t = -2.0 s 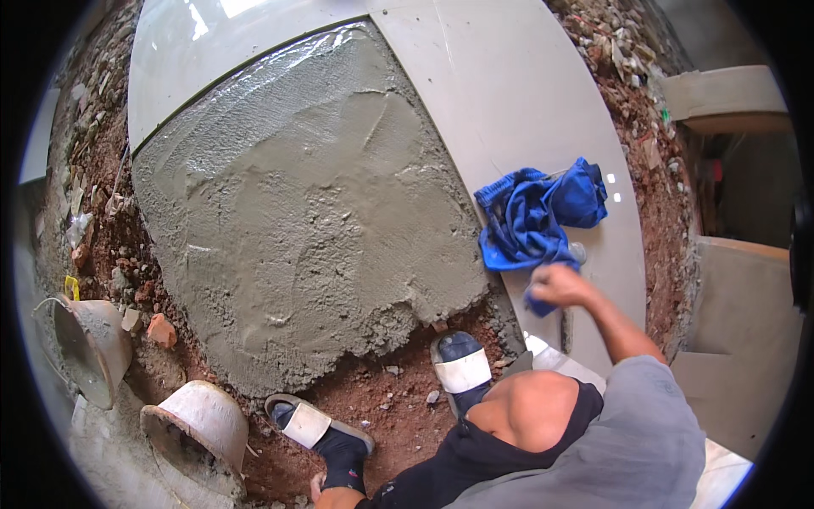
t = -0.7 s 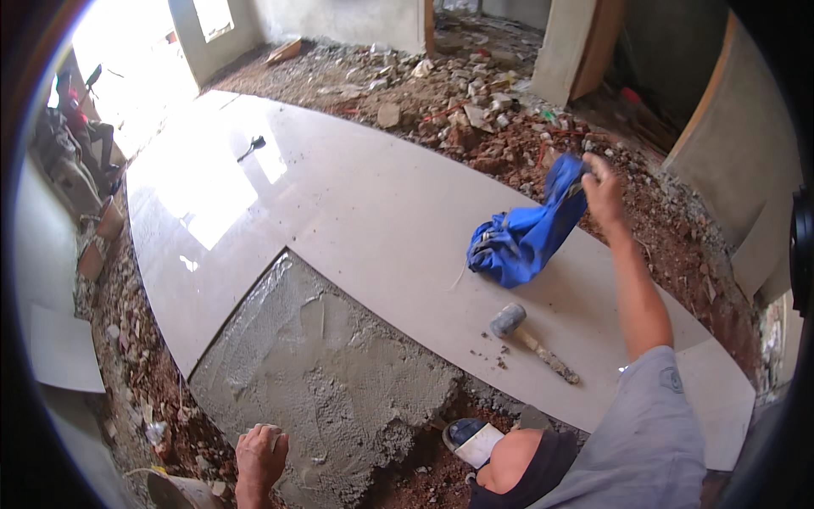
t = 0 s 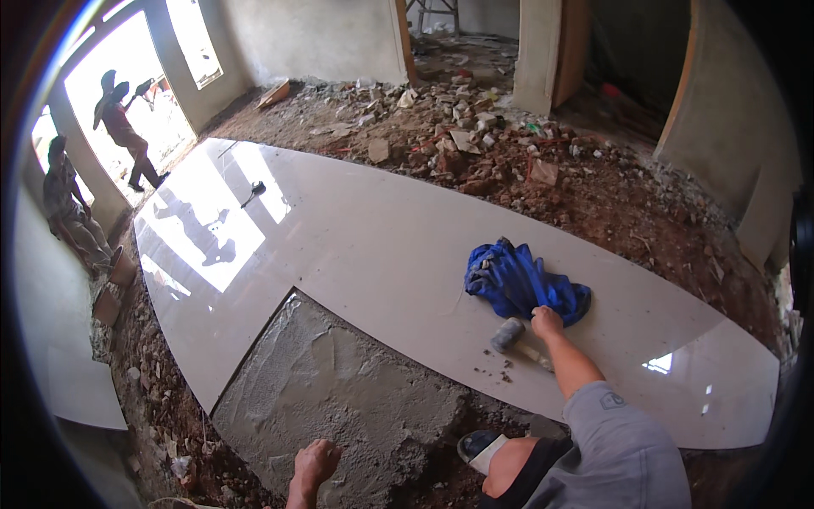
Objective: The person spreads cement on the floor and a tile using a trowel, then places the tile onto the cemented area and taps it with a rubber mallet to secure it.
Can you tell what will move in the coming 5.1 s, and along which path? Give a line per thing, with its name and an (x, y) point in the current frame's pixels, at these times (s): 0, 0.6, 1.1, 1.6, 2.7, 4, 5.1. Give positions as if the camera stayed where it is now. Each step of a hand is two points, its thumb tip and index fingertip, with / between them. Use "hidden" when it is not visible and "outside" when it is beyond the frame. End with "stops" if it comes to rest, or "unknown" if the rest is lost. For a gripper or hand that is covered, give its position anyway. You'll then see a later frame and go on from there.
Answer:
blue cloth: (521, 282) (563, 209) (500, 200) hidden (291, 273) (288, 274) (263, 295)
left hand: (340, 452)/(333, 451) (326, 447)/(318, 448) (265, 491)/(262, 494) (250, 489)/(245, 496) unknown
right hand: (536, 315)/(533, 310) (609, 132)/(608, 121) (483, 86)/(491, 81) (249, 149)/(257, 145) (305, 271)/(303, 268) (299, 278)/(299, 273) (275, 313)/(272, 309)

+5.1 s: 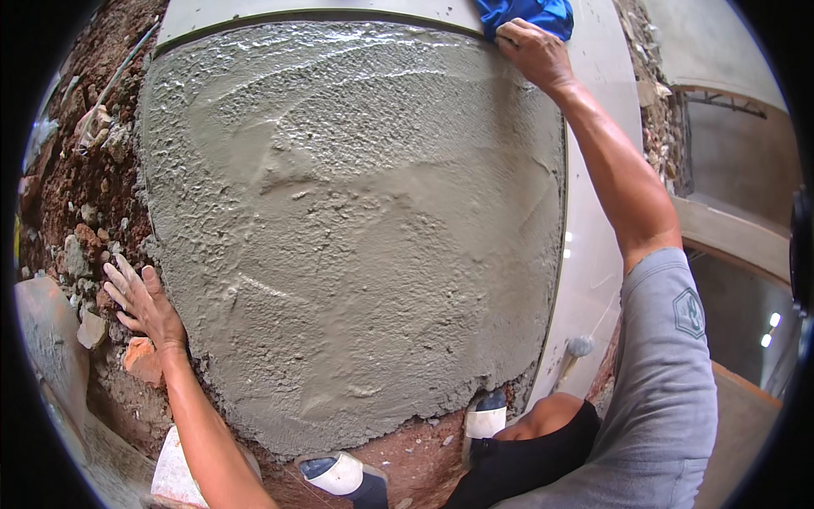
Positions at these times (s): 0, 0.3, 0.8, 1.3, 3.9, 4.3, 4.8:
blue cloth: (528, 14) (507, 6) outside outside hidden (626, 357) (626, 357)
right hand: (498, 40)/(500, 31) (477, 31)/(479, 23) (430, 19)/(433, 11) (372, 11)/(374, 2) unknown

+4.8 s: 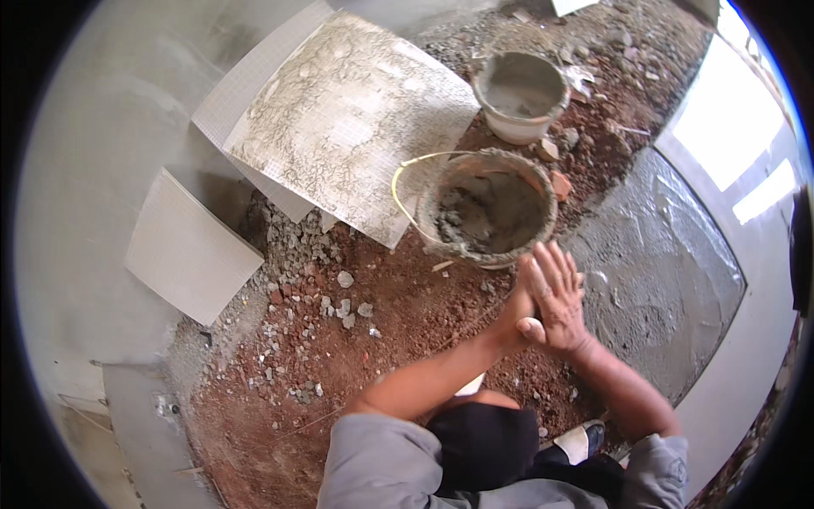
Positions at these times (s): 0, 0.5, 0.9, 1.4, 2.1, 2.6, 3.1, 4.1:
trowel with wooden handle: hidden hidden hidden (549, 492) (549, 492) outside outside outside
left hand: (522, 275)/(564, 257) (333, 301)/(363, 294) (344, 287)/(370, 286) (365, 228)/(382, 225) (377, 204)/(365, 201) (343, 133)/(308, 126) (187, 421)/(179, 409) (180, 350)/(190, 348)
right hand: (521, 318)/(532, 261) (473, 341)/(477, 325) (569, 318)/(573, 302) (640, 501)/(638, 508) (499, 497)/(496, 505) outside unknown

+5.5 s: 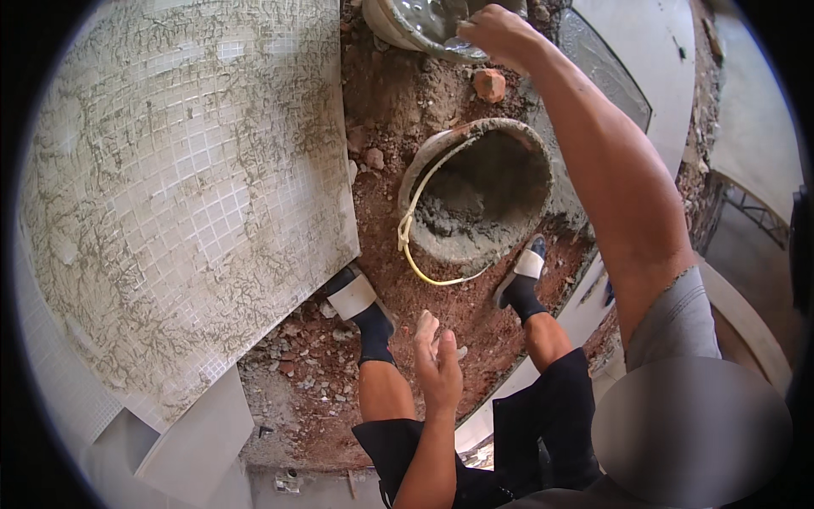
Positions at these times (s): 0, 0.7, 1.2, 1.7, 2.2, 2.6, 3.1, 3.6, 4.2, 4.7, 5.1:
trowel with wooden handle: (445, 28) (480, 24) (481, 38) (110, 60) (123, 57) (187, 134) (249, 130) (84, 117) (242, 36) (154, 176) (199, 178)
left hand: (447, 335)/(429, 316) (450, 324)/(432, 307) (442, 323)/(421, 302) (322, 378)/(278, 283) (261, 397)/(228, 299) (291, 413)/(271, 308) (340, 418)/(330, 332) (284, 433)/(242, 360) (305, 441)/(274, 373) (349, 467)/(317, 428) (392, 470)/(381, 438)
right hand: (466, 36)/(480, 41) (524, 56)/(517, 70) (522, 89)/(510, 91) (147, 121)/(156, 79) (151, 121)/(166, 101) (242, 179)/(256, 171) (286, 180)/(289, 189) (122, 152)/(143, 139) (248, 82)/(254, 104) (208, 224)/(214, 200) (257, 223)/(265, 228)

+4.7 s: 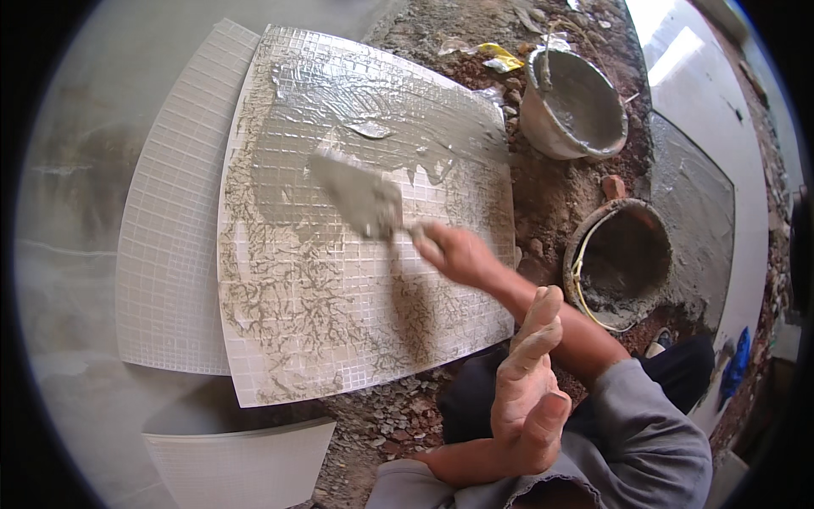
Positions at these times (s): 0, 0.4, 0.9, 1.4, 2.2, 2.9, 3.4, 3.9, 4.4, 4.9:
trowel with wooden handle: (362, 197) (403, 216) (539, 146) (569, 118) (590, 116) (314, 279) (385, 262) (395, 305) (457, 301) (493, 290)
left hand: (557, 403)/(550, 323) (600, 409)/(605, 333) (640, 386)/(646, 317) (616, 381)/(630, 323) (652, 392)/(666, 333) unknown
right hand: (416, 239)/(418, 231) (455, 254)/(454, 269) (594, 211)/(601, 207) (592, 132)/(596, 135) (629, 153)/(625, 159) (414, 282)/(384, 264) (448, 307)/(444, 283) (459, 352)/(457, 326) (494, 344)/(485, 342) (507, 331)/(497, 338)

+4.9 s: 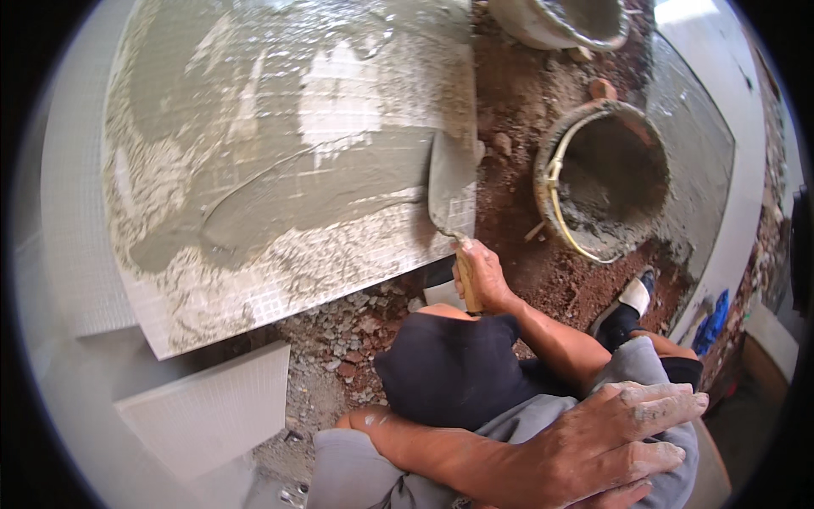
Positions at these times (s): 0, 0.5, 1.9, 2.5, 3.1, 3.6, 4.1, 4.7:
trowel with wooden handle: (446, 191) (270, 211) (184, 11) (201, 227) (335, 86) (576, 1) outside outside
left hand: (647, 470)/(666, 457) (618, 495)/(636, 494) (473, 428)/(518, 393) (488, 469)/(545, 402) (525, 452)/(580, 395) (590, 367)/(621, 309) (638, 327)/(659, 279) (656, 334)/(670, 282)
right hand: (463, 243)/(451, 249) (364, 240)/(371, 213) (232, 17)/(253, 34) (286, 236)/(293, 206) (420, 135)/(427, 139) (595, 19)/(603, 26) (582, 27)/(581, 30) (624, 39)/(616, 45)

